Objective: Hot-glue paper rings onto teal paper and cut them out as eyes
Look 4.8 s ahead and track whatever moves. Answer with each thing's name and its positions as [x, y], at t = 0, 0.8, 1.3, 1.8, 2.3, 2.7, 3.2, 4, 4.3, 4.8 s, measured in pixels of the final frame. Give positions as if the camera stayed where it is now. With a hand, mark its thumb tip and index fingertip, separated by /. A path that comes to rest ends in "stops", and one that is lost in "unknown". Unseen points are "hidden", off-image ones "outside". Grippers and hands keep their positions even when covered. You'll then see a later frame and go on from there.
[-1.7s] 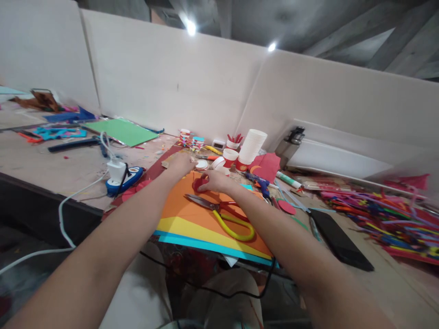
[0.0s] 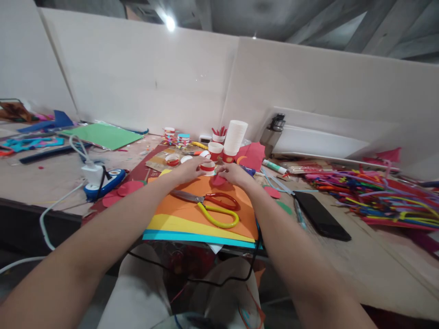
wide red and white paper cup section: [207, 167] [201, 146] [198, 146] [197, 146] [195, 147] [187, 137] [179, 134] [202, 154] [203, 153] [200, 152]
narrow white paper cup ring: [187, 160] [187, 160] [187, 160] [187, 160] [187, 160] [203, 157] [209, 153] [214, 154] stops
left hand: [204, 172]/[212, 163] [199, 155]/[199, 157] [194, 152]/[194, 153] [195, 153]/[193, 156] [194, 153]/[194, 154] [183, 140]/[183, 148] [178, 135]/[178, 142] [210, 162]/[205, 162] [209, 162]/[207, 162] [208, 158]/[203, 162]
right hand: [220, 174]/[216, 176] [221, 162]/[217, 161] [214, 168]/[210, 168] [234, 180]/[232, 178] [205, 231]/[198, 228] [204, 158]/[203, 147] [209, 154]/[211, 148] [215, 163]/[214, 163] [212, 163]/[212, 167] [217, 160]/[217, 159]

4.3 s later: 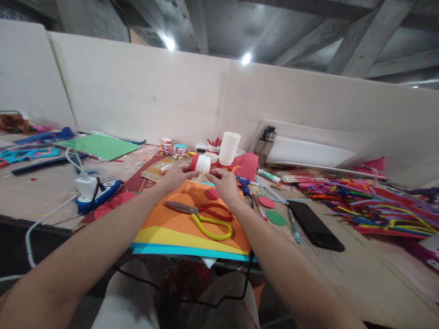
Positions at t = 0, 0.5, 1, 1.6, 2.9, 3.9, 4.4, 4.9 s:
wide red and white paper cup section: [198, 164] [194, 162] [198, 169] [193, 165] [205, 172] [148, 152] [146, 159] [145, 159]
narrow white paper cup ring: [206, 164] [209, 166] [206, 171] [200, 167] [206, 169] [152, 153] [148, 161] [145, 162]
left hand: [203, 173]/[201, 172] [202, 169]/[198, 172] [207, 182]/[204, 179] [200, 176]/[199, 178] [201, 179]/[203, 167] [156, 157]/[149, 152] [152, 165]/[147, 165] [156, 166]/[147, 158]
right hand: [206, 174]/[206, 177] [211, 170]/[211, 169] [204, 173]/[207, 175] [204, 171]/[211, 171] [205, 178]/[206, 169] [200, 181]/[205, 174] [206, 175]/[209, 172] [227, 160]/[228, 159]

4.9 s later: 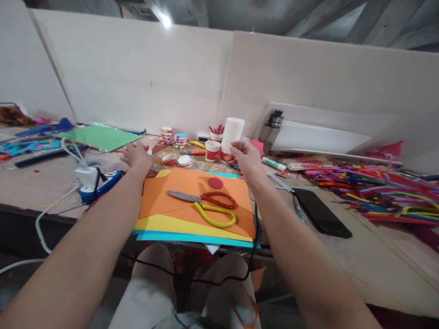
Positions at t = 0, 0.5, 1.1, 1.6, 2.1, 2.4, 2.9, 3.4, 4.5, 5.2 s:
left hand: [157, 156]/[148, 148] [173, 148]/[171, 143] [171, 149]/[172, 148] [168, 144]/[169, 147] [179, 153]/[170, 158] [169, 147]/[162, 154] [175, 156]/[173, 157] [171, 164]/[171, 166] [178, 152]/[176, 153] [179, 159]/[180, 160]
right hand: [230, 147]/[231, 146] [218, 159]/[216, 158] [212, 165]/[210, 166] [220, 168]/[215, 172] [210, 179]/[202, 184] [200, 191]/[194, 197] [200, 191]/[194, 197] [200, 191]/[194, 198] [196, 163]/[194, 164] [201, 160]/[200, 162]

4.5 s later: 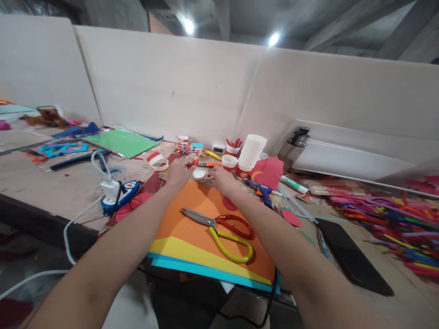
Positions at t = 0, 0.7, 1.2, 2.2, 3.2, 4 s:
small red and white paper ring: [189, 165] [192, 171] stops
left hand: [193, 166]/[191, 166] [194, 173]/[194, 173] [192, 178]/[195, 179] [194, 176]/[196, 175] [192, 179]/[194, 179] [201, 197]/[199, 190]

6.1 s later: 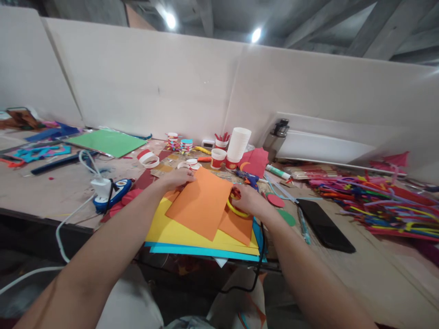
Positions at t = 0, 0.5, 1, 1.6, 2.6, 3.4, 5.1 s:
small orange paper sheet: [201, 203] [201, 196] [204, 204] [201, 202] [202, 202] [207, 206] [204, 187]
left hand: [197, 183]/[192, 181] [195, 175]/[191, 179] [202, 190]/[195, 182] [198, 188]/[192, 184] [200, 186]/[192, 180] [199, 186]/[193, 186] [199, 163]/[198, 167]
right hand: [234, 200]/[231, 193] [233, 198]/[231, 190] [233, 199]/[232, 193] [238, 197]/[234, 190] [237, 197]/[236, 190] [240, 196]/[239, 190] [221, 182]/[223, 194]

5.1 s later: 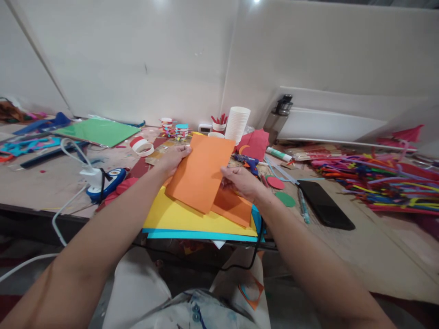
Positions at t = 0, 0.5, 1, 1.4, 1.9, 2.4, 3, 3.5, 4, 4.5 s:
small orange paper sheet: [200, 172] [197, 171] [194, 171] [192, 187] stops
teal paper sheet: [200, 236] [200, 236] [200, 236] [200, 236] [200, 236] [188, 231] [191, 231] [186, 232] [189, 227] [188, 223]
right hand: [218, 165]/[221, 179] [234, 177]/[235, 175] unknown

